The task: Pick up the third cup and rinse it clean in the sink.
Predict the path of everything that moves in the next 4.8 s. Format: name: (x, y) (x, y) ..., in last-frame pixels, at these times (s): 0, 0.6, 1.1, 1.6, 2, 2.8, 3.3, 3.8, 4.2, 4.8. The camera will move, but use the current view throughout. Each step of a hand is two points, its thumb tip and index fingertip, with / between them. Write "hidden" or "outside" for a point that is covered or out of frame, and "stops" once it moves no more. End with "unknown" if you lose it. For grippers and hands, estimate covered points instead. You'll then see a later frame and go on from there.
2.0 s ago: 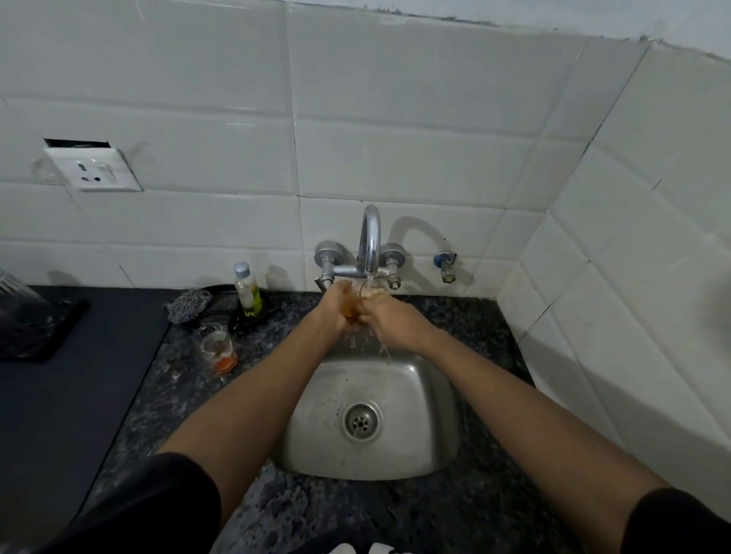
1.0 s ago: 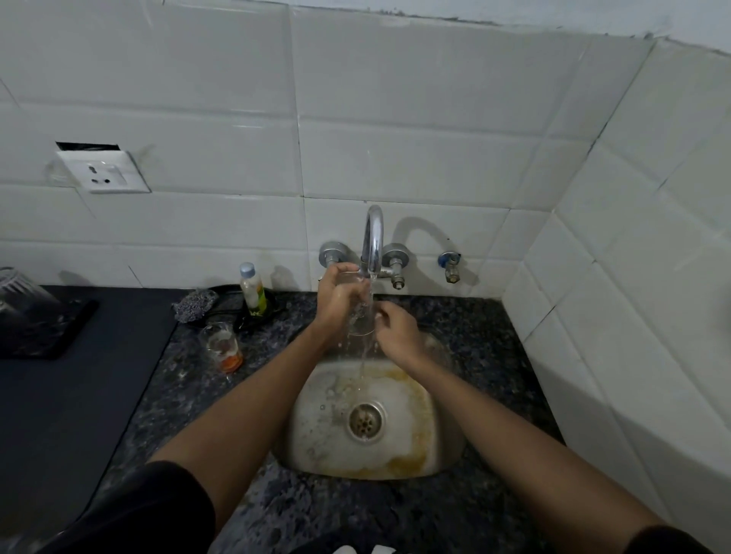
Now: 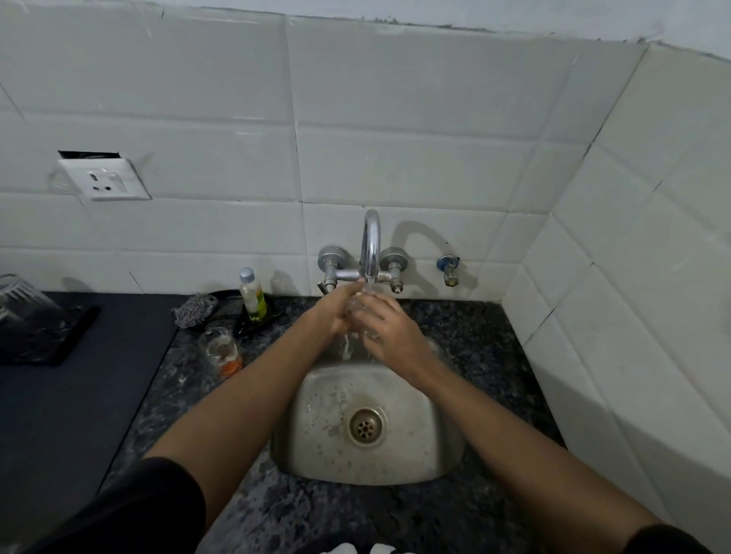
clear drinking glass: (364, 307) (367, 302) (365, 306) (366, 298) (367, 296) (370, 301) (375, 315) (382, 317) (379, 312) (379, 308)
left hand: (364, 283)/(371, 299) (356, 280)/(374, 291) (356, 281)/(372, 296) (358, 275)/(367, 283) (358, 274)/(374, 283) (362, 281)/(371, 288) (358, 328)/(369, 289) (366, 323)/(377, 287) (363, 313)/(374, 289) (366, 315)/(366, 297)
right hand: (364, 331)/(353, 303) (360, 311)/(361, 286) (357, 319)/(351, 301) (354, 309)/(359, 284) (357, 307)/(372, 281) (362, 306)/(378, 291) (370, 317)/(384, 300) (368, 331)/(382, 302) (365, 323)/(381, 295) (364, 322)/(378, 292)

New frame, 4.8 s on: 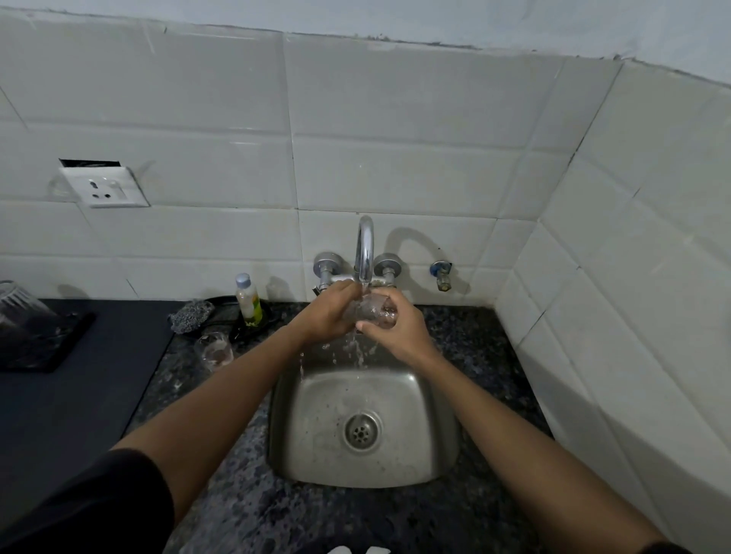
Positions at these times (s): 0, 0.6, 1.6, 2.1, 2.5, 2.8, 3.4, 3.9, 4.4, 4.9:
clear drinking glass: (373, 311) (370, 313) (368, 326) (372, 319) (361, 324) (361, 308) (358, 312) (359, 313) (363, 308) (359, 318)
left hand: (360, 318)/(361, 300) (363, 327)/(370, 298) (362, 330)/(370, 307) (364, 331)/(364, 308) (353, 299)/(375, 314) (351, 304)/(365, 307) (353, 311)/(366, 313) (355, 313)/(366, 313) (354, 308)/(359, 308) (352, 313)/(370, 315)
right hand: (358, 324)/(372, 295) (365, 313)/(376, 299) (366, 318)/(374, 313) (361, 329)/(374, 306) (353, 329)/(364, 302) (354, 330)/(363, 326) (353, 336)/(360, 335) stops

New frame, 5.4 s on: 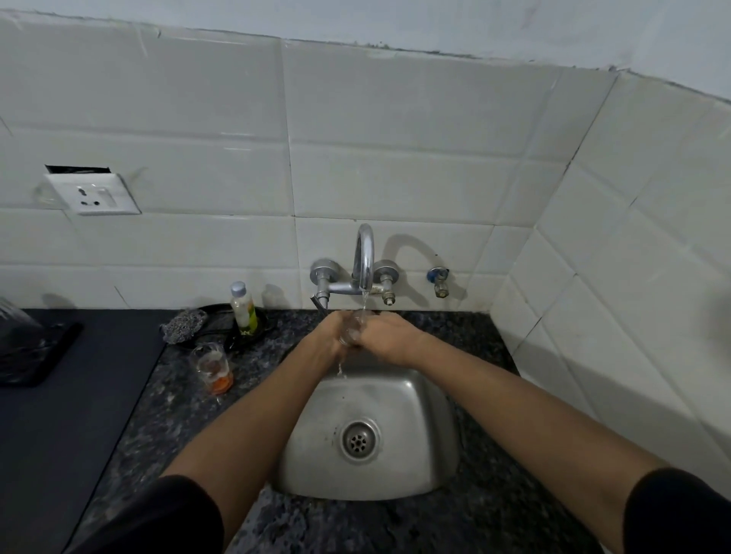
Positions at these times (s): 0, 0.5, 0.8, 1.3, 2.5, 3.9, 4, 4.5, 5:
clear drinking glass: (354, 327) (362, 322) (354, 329) (356, 325) (359, 336) (367, 315) (367, 313) (372, 322) (362, 330)
left hand: (355, 320)/(369, 324) (349, 310)/(366, 321) (350, 314)/(366, 322) (357, 314)/(364, 321) (333, 303)/(314, 312) (326, 303)/(321, 306) (327, 305)/(321, 308) (335, 339)/(322, 333) (324, 338)/(311, 326)
right hand: (367, 341)/(360, 339) (362, 343)/(355, 332) (368, 351)/(352, 342) (362, 350)/(345, 337) (342, 348)/(358, 328) (349, 330)/(368, 307) (349, 327)/(368, 306) (351, 334)/(373, 314) (340, 344)/(362, 326)

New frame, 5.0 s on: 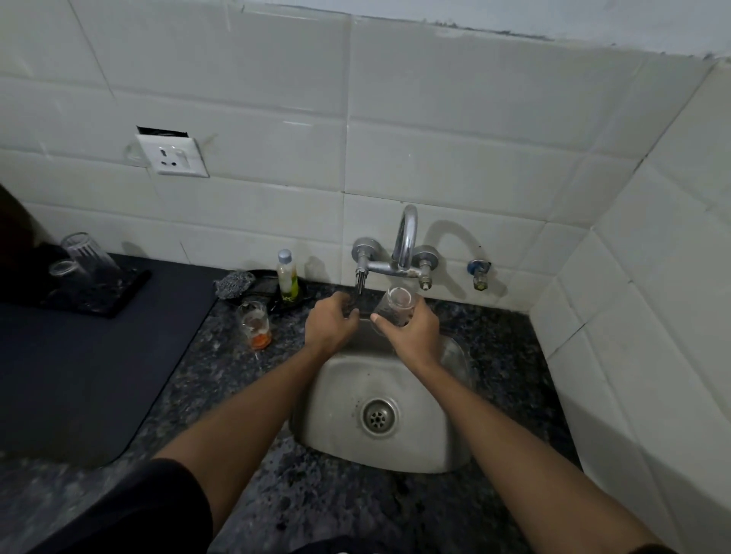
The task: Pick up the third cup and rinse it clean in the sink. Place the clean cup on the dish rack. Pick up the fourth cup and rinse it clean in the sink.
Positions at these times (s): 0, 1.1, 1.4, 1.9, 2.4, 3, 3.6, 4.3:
clear drinking glass: (395, 307) (109, 263) (115, 256) (114, 259) (115, 264) stops
clear drinking glass: (255, 326) hidden hidden hidden hidden hidden (250, 319) (354, 321)
left hand: (358, 310)/(347, 298) (103, 325)/(71, 319) (95, 324)/(70, 325) (98, 324)/(71, 320) (98, 324)/(72, 321) (124, 339)/(104, 328) (225, 361)/(211, 344) (328, 322)/(319, 301)
right hand: (372, 317)/(396, 304) (95, 281)/(114, 260) (101, 271)/(120, 255) (104, 273)/(117, 258) (103, 279)/(121, 262) (169, 283)/(176, 270) (237, 334)/(252, 300) (335, 338)/(359, 316)

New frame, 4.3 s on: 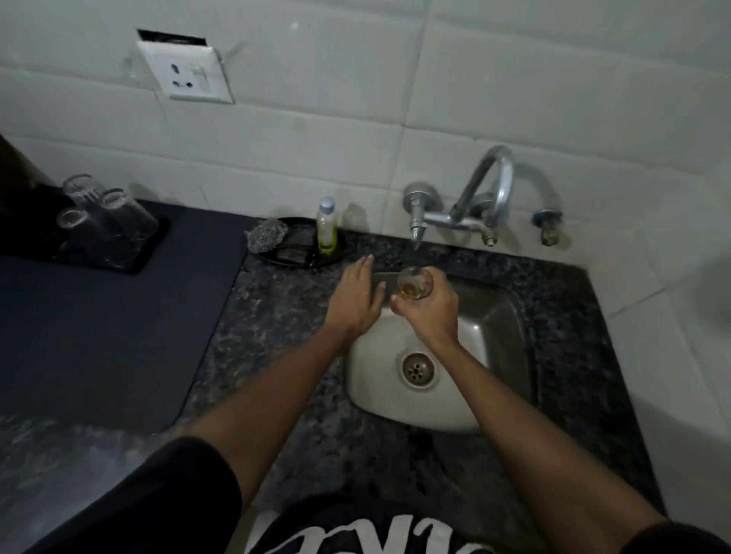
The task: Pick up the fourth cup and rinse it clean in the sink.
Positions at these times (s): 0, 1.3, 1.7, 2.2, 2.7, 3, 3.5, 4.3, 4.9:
clear drinking glass: (413, 284) (464, 256) (458, 261) (454, 255) (466, 249) stops
metal tap lever handle: (417, 240) (417, 232) (430, 233) stops
left hand: (382, 284)/(368, 259) (416, 232)/(408, 241) (450, 250)/(474, 256) (441, 230)/(464, 244) (449, 235)/(470, 248) (449, 227)/(473, 244) (458, 229)/(472, 245) (456, 233)/(476, 244) (454, 223)/(476, 241)
right hand: (391, 302)/(417, 278) (442, 271)/(470, 243) (458, 278)/(465, 246) (462, 272)/(449, 259) (456, 257)/(449, 263) (454, 255)/(443, 244) (463, 269)/(456, 267) (458, 250)/(445, 245) (459, 268)/(454, 265)

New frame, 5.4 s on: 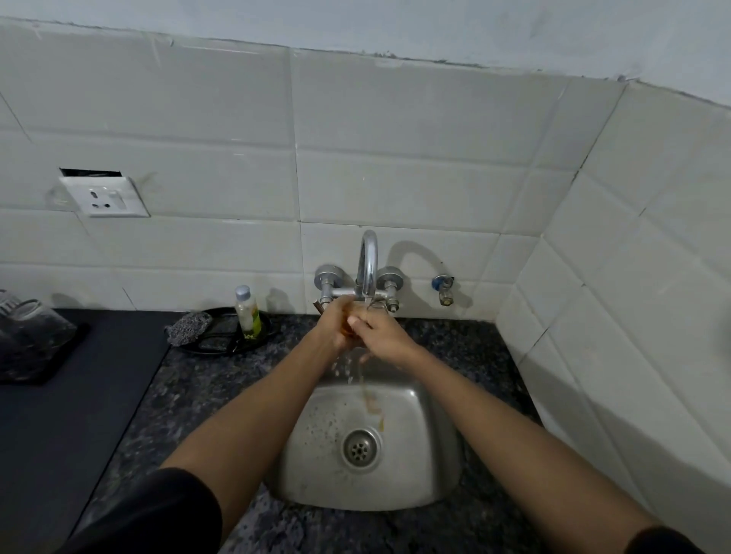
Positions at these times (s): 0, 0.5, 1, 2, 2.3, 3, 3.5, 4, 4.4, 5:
left hand: (357, 298)/(372, 311) (353, 302)/(367, 312) (359, 299)/(362, 305) (349, 292)/(362, 303) (351, 291)/(355, 300) (350, 292)/(362, 305) (348, 292)/(363, 305) (356, 297)/(366, 308) stops
right hand: (351, 319)/(345, 322) (348, 328)/(344, 333) (351, 337)/(373, 308) (345, 338)/(362, 304) (353, 338)/(353, 303) (357, 344)/(347, 309) (350, 334)/(355, 300) (356, 342)/(347, 310) (356, 341)/(349, 309) (355, 336)/(352, 303)

